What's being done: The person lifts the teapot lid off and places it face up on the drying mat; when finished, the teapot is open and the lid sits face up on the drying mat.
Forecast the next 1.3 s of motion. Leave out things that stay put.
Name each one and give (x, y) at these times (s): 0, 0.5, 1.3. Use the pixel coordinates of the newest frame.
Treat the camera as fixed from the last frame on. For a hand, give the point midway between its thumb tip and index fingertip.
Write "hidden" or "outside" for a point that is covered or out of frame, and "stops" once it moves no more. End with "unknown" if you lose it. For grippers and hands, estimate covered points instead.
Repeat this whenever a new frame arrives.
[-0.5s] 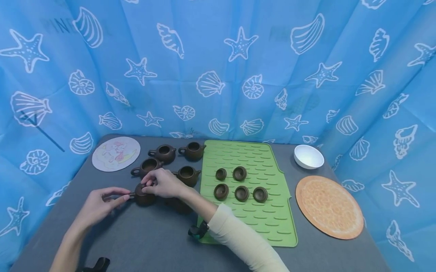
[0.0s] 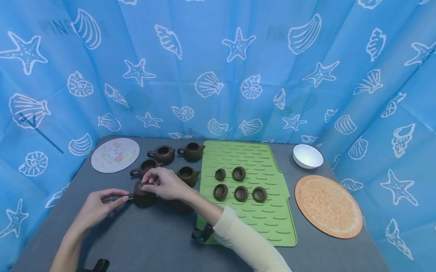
dark brown teapot lid: (142, 187) (184, 177) (251, 167)
right hand: (147, 187) (189, 178) (252, 169)

